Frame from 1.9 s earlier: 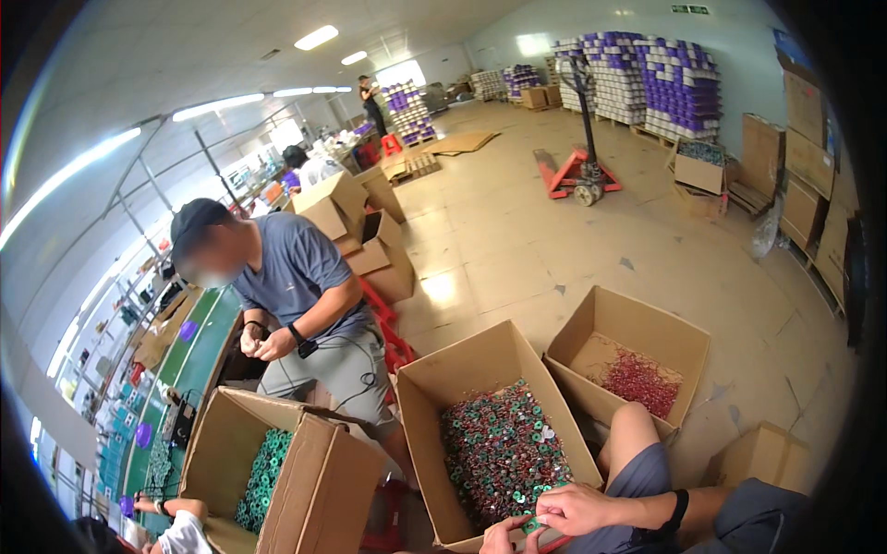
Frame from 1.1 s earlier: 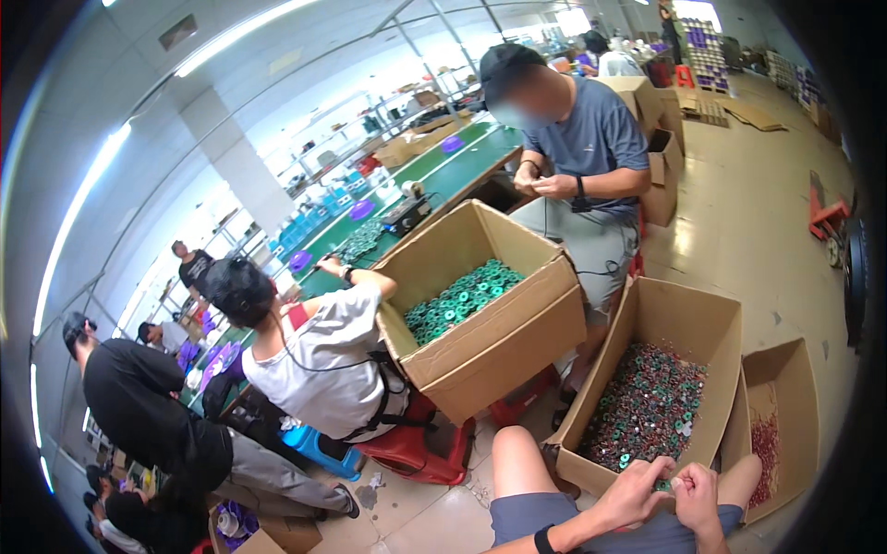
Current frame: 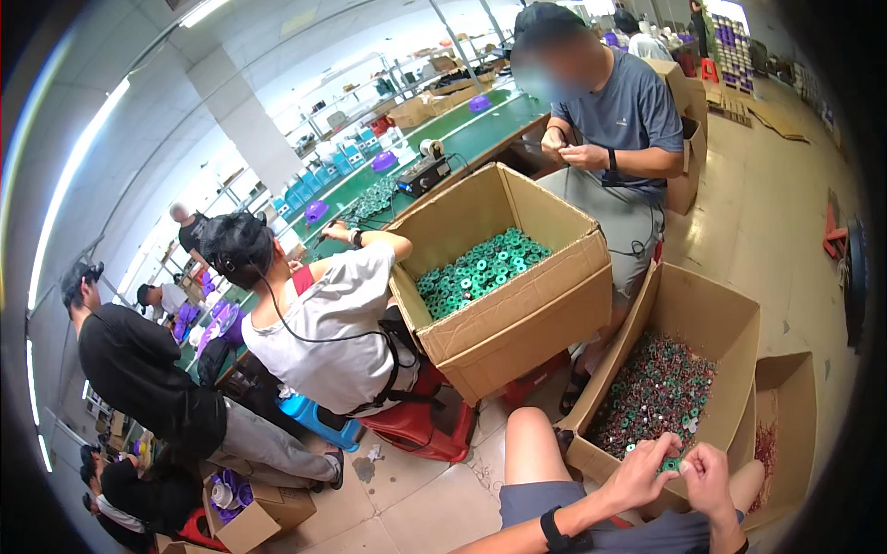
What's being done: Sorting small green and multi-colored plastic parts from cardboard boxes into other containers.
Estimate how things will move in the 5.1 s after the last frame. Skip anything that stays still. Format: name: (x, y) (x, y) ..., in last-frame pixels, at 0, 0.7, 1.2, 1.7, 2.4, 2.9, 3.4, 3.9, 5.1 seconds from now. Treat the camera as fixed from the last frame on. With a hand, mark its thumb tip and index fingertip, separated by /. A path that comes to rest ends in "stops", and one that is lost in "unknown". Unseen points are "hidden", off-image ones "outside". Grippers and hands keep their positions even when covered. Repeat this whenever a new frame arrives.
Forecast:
small round green part: (671, 465) (671, 461) (652, 465) hidden hidden (670, 450) (665, 452) (676, 449) (676, 441)
left hand: (674, 470)/(677, 442) (676, 469)/(676, 440) (656, 471)/(652, 442) (664, 470)/(663, 437) (663, 465)/(663, 432) (667, 459)/(667, 426) (668, 458)/(669, 426) (675, 455)/(673, 421) (673, 454)/(677, 421)
right hand: (689, 463)/(695, 465) (690, 463)/(696, 465) (665, 460)/(667, 461) (669, 463)/(670, 463) (670, 456)/(673, 457) (675, 448)/(677, 449) (675, 449)/(677, 451) (685, 444)/(686, 449) (685, 445)/(688, 448)

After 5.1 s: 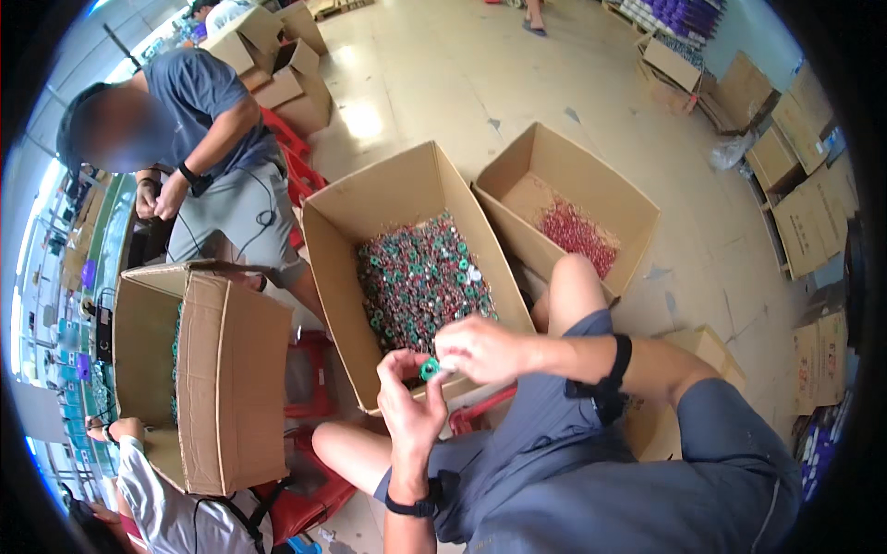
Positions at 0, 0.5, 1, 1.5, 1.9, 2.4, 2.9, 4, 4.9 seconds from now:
small round green part: (431, 368) (369, 393) hidden hidden hidden hidden hidden hidden hidden
left hand: (443, 378)/(408, 358) (379, 394)/(339, 382) (164, 384)/(145, 383) (201, 415)/(198, 414) (186, 399)/(178, 393) (185, 382)/(184, 378) (193, 382)/(183, 388) (320, 527)/(331, 537) (353, 523)/(365, 518)
right hand: (445, 362)/(452, 359) (533, 216)/(531, 210) (526, 269)/(524, 251) (519, 351)/(517, 336) (499, 386)/(493, 364) (494, 382)/(492, 365) (495, 382)/(498, 367) (413, 395)/(419, 397) (385, 418)/(382, 421)

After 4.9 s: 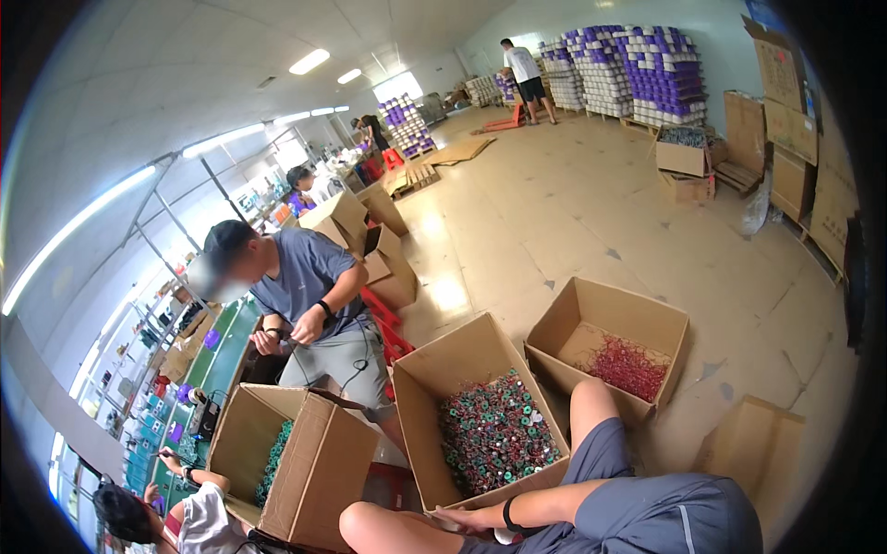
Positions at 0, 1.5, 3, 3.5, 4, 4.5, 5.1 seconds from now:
left hand: outside (621, 482)/(631, 470) (623, 457)/(631, 438) (612, 451)/(615, 434) (366, 419)/(365, 405) (464, 424)/(462, 423) (486, 483)/(478, 481)
right hand: (440, 510)/(441, 521) (637, 518)/(640, 513) (640, 485)/(645, 483) (657, 509)/(655, 501) (672, 451)/(680, 439) (485, 415)/(491, 415) (520, 457)/(526, 460)

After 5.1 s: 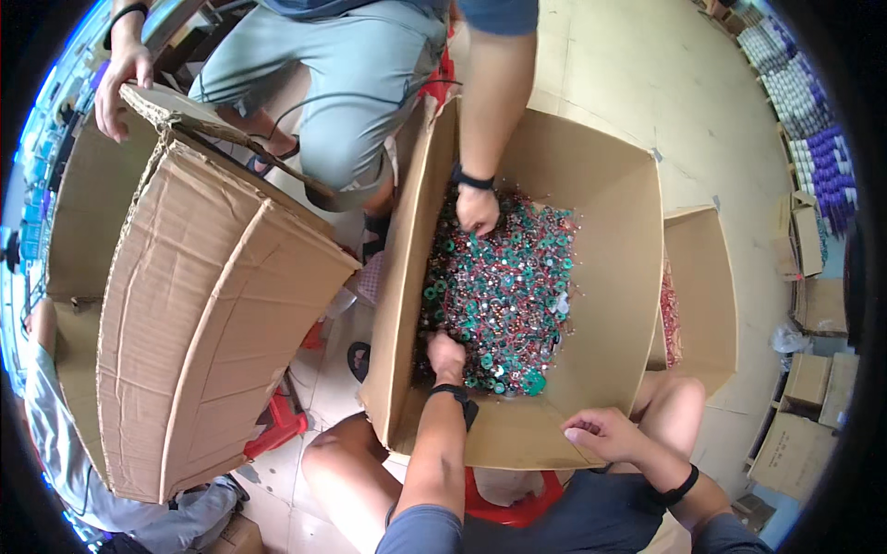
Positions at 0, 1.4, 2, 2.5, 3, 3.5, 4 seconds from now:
small round green part: hidden (539, 431) (513, 428) (534, 465) (550, 512) (548, 508) (546, 505)
left hand: (453, 346)/(443, 332) (535, 457)/(544, 454) (511, 412)/(513, 407) (524, 472)/(524, 441) (546, 517)/(549, 487) (547, 510)/(549, 496) (547, 511)/(552, 498)
right hand: (567, 436)/(563, 431) (538, 396)/(523, 404) (524, 444)/(523, 441) (561, 471)/(562, 470) (577, 512)/(576, 506) (575, 504)/(578, 497) (566, 499)/(566, 493)

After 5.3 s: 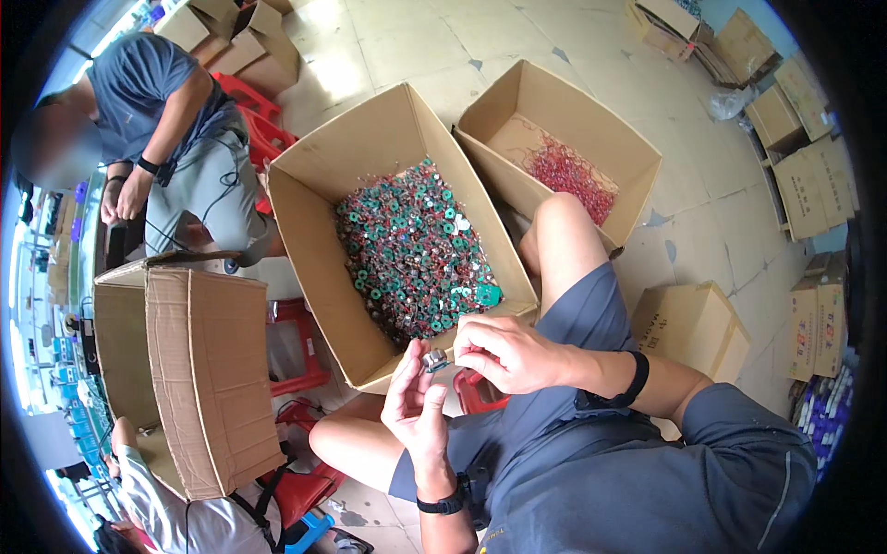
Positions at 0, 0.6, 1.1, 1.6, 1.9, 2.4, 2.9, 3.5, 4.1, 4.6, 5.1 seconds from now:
small round green part: (435, 360) (451, 359) (450, 362) (453, 373) (452, 362) (432, 341) (426, 356) (424, 348) stops
left hand: (438, 375)/(421, 361) (475, 373)/(439, 338) (470, 371)/(441, 345) (465, 377)/(441, 358) (463, 368)/(442, 352) (439, 347)/(421, 333) (437, 355)/(417, 343) (442, 356)/(417, 343) (443, 354)/(419, 342) (443, 357)/(419, 347) (445, 361)/(421, 350)
right hand: (462, 358)/(467, 353) (460, 347)/(468, 348) (460, 350)/(465, 352) (467, 359)/(476, 354) (464, 347)/(472, 342) (431, 325)/(445, 320) (420, 333)/(434, 328) (426, 329)/(442, 327) (429, 326)/(445, 328) (432, 336)/(448, 335) (432, 340)/(448, 338)

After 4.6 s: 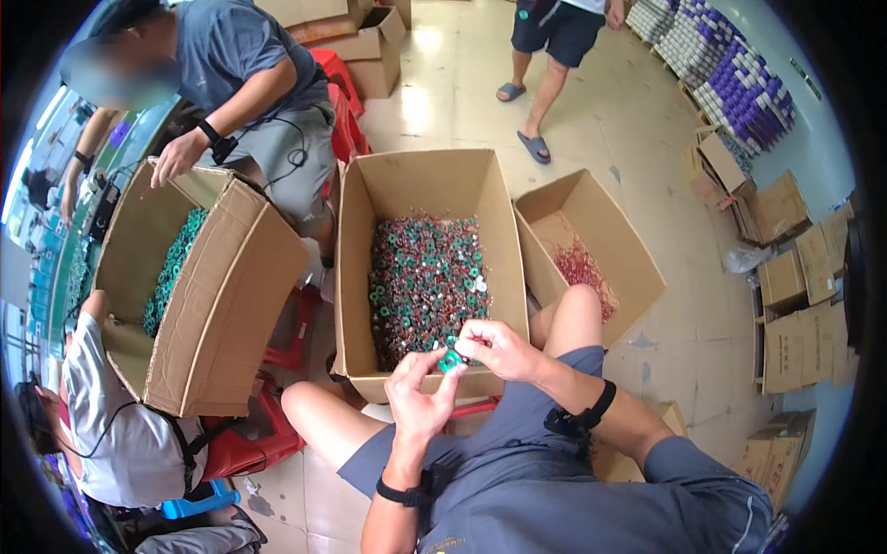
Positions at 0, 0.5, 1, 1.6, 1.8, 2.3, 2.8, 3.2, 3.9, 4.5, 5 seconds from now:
small round green part: (452, 360) (448, 361) (447, 360) (452, 363) (434, 366) (327, 357) hidden hidden hidden hidden hidden
left hand: (460, 370)/(445, 355) (458, 375)/(443, 359) (452, 368)/(439, 353) (458, 365)/(443, 350) (441, 372)/(426, 358) (344, 359)/(324, 343) (135, 248)/(137, 247) (179, 263)/(176, 258) (172, 213)/(167, 216) (383, 310)/(385, 304) (391, 312)/(391, 312)
right hand: (456, 352)/(466, 356) (453, 355)/(465, 360) (451, 352)/(458, 356) (454, 342)/(464, 347) (470, 315)/(476, 323) (622, 240)/(629, 243) (527, 310)/(527, 302) (497, 340)/(501, 329) (469, 345)/(473, 338) (475, 360)/(474, 356) (487, 348)/(484, 346)

